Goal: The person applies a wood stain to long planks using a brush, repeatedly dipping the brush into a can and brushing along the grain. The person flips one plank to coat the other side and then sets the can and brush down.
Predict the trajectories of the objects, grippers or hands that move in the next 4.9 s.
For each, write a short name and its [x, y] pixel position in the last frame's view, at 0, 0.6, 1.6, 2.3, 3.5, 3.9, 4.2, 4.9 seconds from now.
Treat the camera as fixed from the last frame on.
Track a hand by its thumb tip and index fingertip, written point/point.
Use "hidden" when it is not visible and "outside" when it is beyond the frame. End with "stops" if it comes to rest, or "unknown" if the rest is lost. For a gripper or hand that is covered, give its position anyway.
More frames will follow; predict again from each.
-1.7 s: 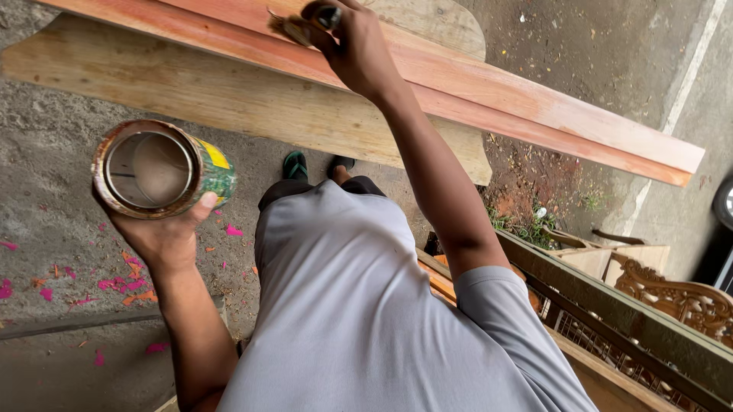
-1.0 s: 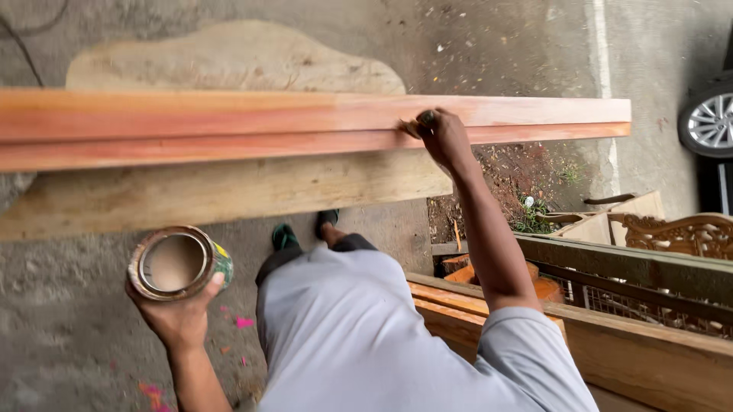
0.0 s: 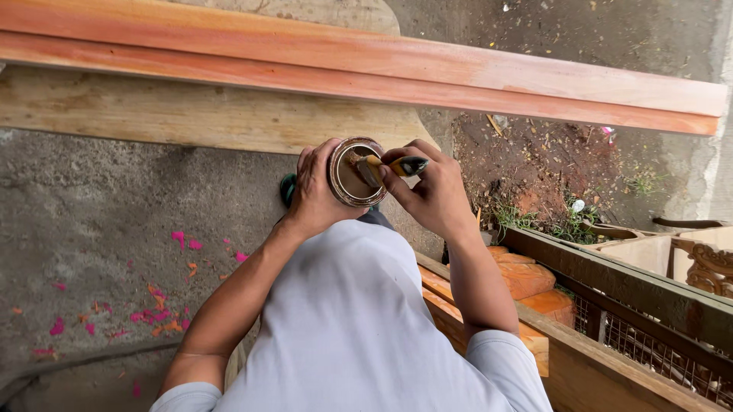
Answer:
open green can of wood stain: [359, 173] [370, 168] [334, 121] [346, 129] [356, 131] [360, 130] [359, 132] [334, 151]
yellow-handled paintbrush: [384, 166] [401, 158] [591, 144] [447, 105] [510, 138] [527, 146] [489, 141] [382, 98]
left hand: [365, 208]/[337, 138] [375, 205]/[350, 134] [364, 154]/[313, 109] [377, 157]/[322, 115] [383, 162]/[337, 117] [386, 164]/[340, 114] [386, 165]/[338, 116] [367, 176]/[309, 139]
right hand: [385, 171]/[385, 160] [398, 165]/[398, 152] [596, 145]/[594, 146] [450, 108]/[451, 104] [517, 137]/[518, 137] [534, 145]/[533, 147] [494, 143]/[494, 143] [383, 110]/[384, 100]

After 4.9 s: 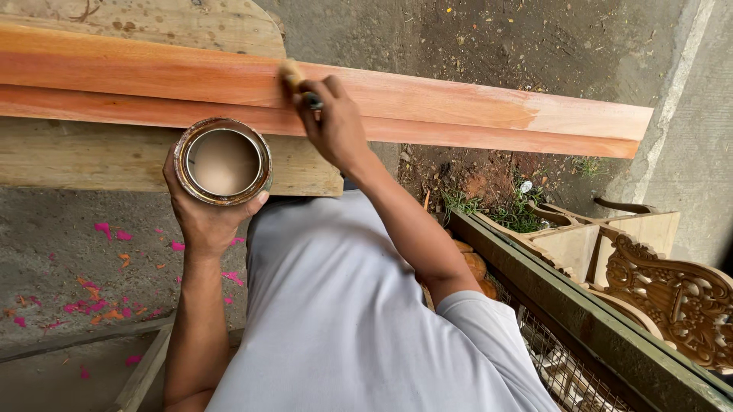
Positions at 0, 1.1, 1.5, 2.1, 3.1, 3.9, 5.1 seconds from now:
open green can of wood stain: [222, 161] [272, 164] [274, 164] [268, 148] [273, 131] [281, 126] [294, 127]
yellow-handled paintbrush: [300, 87] [278, 159] [280, 157] [406, 142] [450, 120] [573, 135] [597, 171]
left hand: [267, 192]/[187, 145] [298, 191]/[230, 130] [298, 197]/[235, 130] [292, 186]/[240, 114] [308, 172]/[238, 102] [311, 173]/[247, 100] [322, 175]/[268, 102]
right hand: [302, 102]/[304, 90] [281, 169]/[275, 148] [283, 165]/[278, 145] [423, 140]/[421, 135] [452, 126]/[458, 119] [584, 131]/[579, 133] [617, 164]/[613, 172]

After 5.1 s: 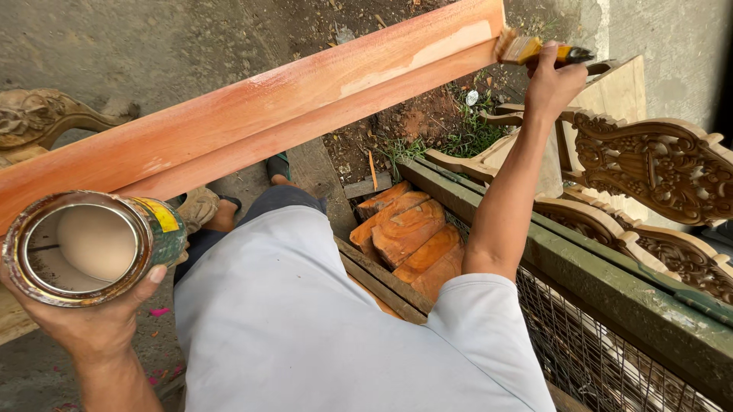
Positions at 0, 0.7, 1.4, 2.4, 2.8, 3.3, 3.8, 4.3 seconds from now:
open green can of wood stain: [87, 247] [99, 243] [73, 273] [15, 386] [5, 386] outside outside outside
yellow-handled paintbrush: [536, 51] [419, 84] [319, 129] [111, 143] [138, 76] outside outside outside
left hand: [164, 270]/[27, 244] [174, 269]/[42, 242] [154, 282]/[10, 273] [79, 366]/outside [65, 370]/outside [51, 357]/outside [23, 372]/outside [17, 402]/outside
right hand: [557, 32]/[557, 42] [424, 85]/[424, 84] [328, 128]/[330, 121] [96, 135]/[105, 127] [120, 52]/[133, 47] outside [155, 250]/[122, 243] [246, 98]/[226, 82]

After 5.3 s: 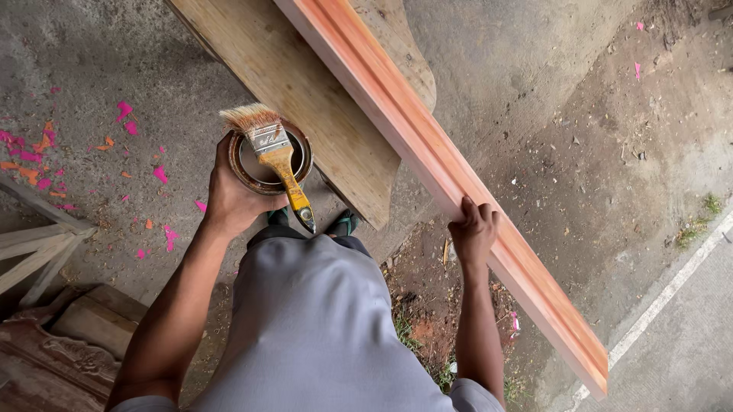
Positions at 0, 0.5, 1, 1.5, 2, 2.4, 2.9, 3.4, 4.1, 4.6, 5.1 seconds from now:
open green can of wood stain: [270, 158] [273, 151] [291, 150] [281, 164] [284, 165] [298, 162] [299, 180] [320, 215] [302, 201] [289, 214] [288, 211]
yellow-handled paintbrush: [277, 158] [280, 153] [297, 152] [287, 164] [290, 165] [303, 163] [305, 184] [341, 220] [347, 243] [295, 231] [298, 233]
long reddish wooden plank: [412, 135] [427, 123] [428, 112] [455, 98] [436, 144] [402, 177] [365, 149] stops
left hand: [292, 198]/[249, 126] [301, 190]/[253, 122] [316, 185]/[271, 123] [309, 196]/[258, 142] [308, 198]/[260, 140] [319, 201]/[274, 133] [314, 217]/[277, 153] [321, 248]/[314, 179] [289, 236]/[295, 167] [274, 243]/[292, 172] [269, 241]/[292, 171]
right hand: [461, 220]/[465, 199] [467, 201]/[487, 189] [480, 178]/[500, 165] [521, 158]/[539, 145] [504, 217]/[520, 204] [459, 259]/[475, 243] [388, 256]/[433, 214] [344, 259]/[344, 244] [372, 270]/[377, 264] [301, 238]/[310, 233] [304, 246]/[313, 241]

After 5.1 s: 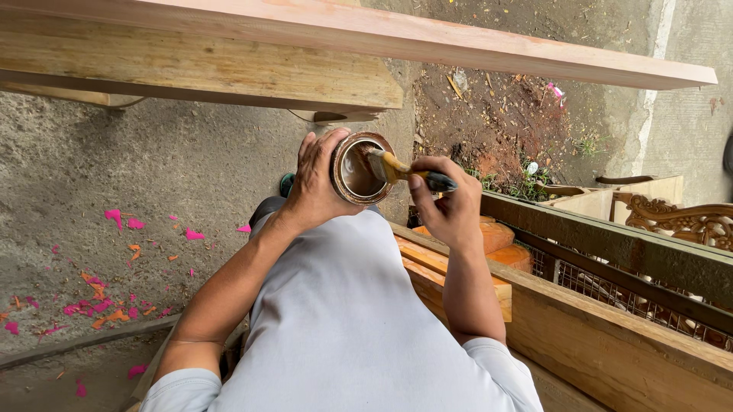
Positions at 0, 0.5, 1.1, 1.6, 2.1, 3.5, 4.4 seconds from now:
open green can of wood stain: [363, 168] [370, 157] [380, 107] [376, 49] outside outside outside
yellow-handled paintbrush: [399, 171] [438, 180] [566, 95] [564, 91] [532, 63] [655, 72] [655, 77]
left hand: [367, 205]/[341, 131] [370, 196]/[350, 121] [400, 153]/[357, 73] [401, 91]/[352, 14] [378, 46]/outside [491, 17]/outside [475, 22]/outside
right hand: [413, 175]/[416, 166] [450, 186]/[457, 177] [585, 112]/[581, 106] [573, 91]/[572, 87] [548, 66]/[545, 66] [677, 66]/[671, 71] [671, 74]/[664, 79]

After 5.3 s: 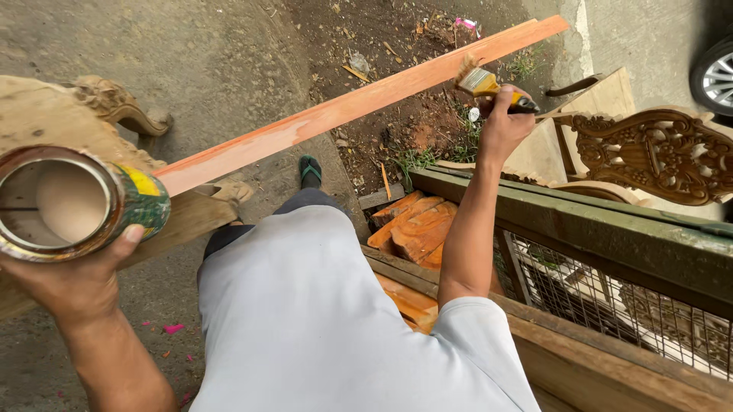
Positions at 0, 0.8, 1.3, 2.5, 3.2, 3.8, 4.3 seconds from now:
open green can of wood stain: [71, 204] outside outside outside outside outside outside
yellow-handled paintbrush: [488, 87] [373, 179] [247, 236] [81, 320] [276, 234] [363, 170] outside
left hand: [140, 230]/[23, 202] [26, 340]/outside [23, 402]/outside outside outside outside outside
right hand: [510, 88]/[503, 88] [383, 178]/[382, 174] [254, 232]/[256, 223] [98, 327]/[107, 312] [278, 240]/[284, 230] [378, 180]/[380, 167] outside

